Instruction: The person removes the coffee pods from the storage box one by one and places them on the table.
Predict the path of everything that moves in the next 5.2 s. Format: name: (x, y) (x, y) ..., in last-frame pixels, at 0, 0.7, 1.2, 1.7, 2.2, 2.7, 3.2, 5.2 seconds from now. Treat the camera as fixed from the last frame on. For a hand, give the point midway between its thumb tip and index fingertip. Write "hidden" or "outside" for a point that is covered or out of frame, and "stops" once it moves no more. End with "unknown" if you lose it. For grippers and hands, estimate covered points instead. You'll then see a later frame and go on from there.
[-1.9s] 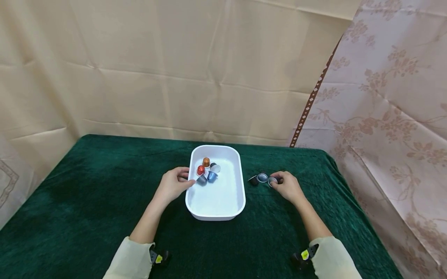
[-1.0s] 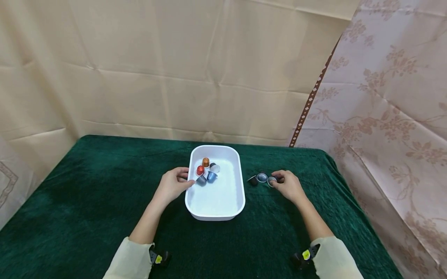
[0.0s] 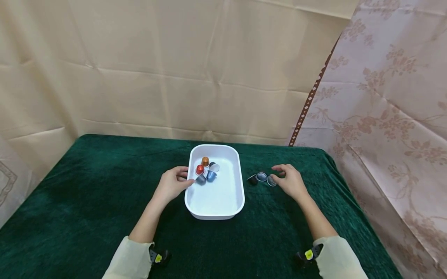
right hand: (273, 172) (268, 170) (265, 169) (262, 169) (259, 168) (255, 167) (251, 166) (226, 170)

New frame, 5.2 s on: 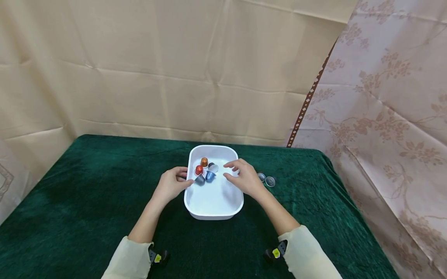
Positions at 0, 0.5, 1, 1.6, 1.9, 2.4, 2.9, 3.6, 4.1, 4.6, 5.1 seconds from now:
right hand: (225, 171) (221, 172) (217, 173) (213, 174) (211, 174) (209, 175) stops

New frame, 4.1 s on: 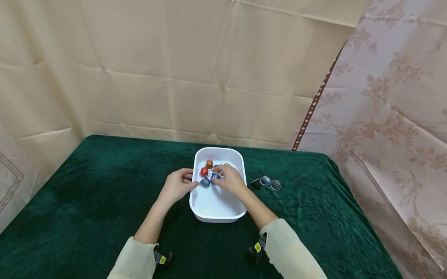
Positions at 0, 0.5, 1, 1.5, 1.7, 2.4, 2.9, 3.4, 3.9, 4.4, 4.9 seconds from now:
blue coffee pod: (215, 178) (215, 178) (215, 178) (216, 179) (216, 179) (215, 178) (216, 177) (218, 175) (222, 174) (227, 172) (231, 171)

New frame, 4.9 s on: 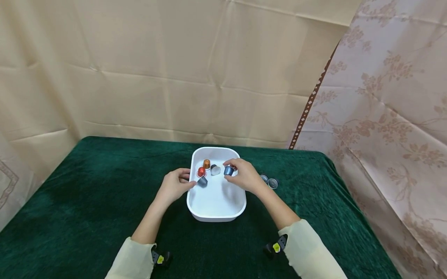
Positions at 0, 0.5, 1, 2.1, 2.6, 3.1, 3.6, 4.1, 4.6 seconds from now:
blue coffee pod: (228, 170) (233, 169) (237, 169) (248, 169) (253, 169) (258, 170) (264, 171) (268, 172) (272, 173)
right hand: (225, 171) (229, 169) (233, 169) (245, 169) (249, 169) (254, 170) (260, 171) (264, 172) (269, 171)

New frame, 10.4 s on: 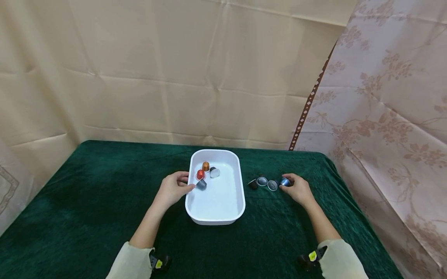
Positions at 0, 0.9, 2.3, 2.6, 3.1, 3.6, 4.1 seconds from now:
right hand: (283, 180) (283, 180) (284, 173) (281, 171) (276, 169) (269, 166) (266, 165)

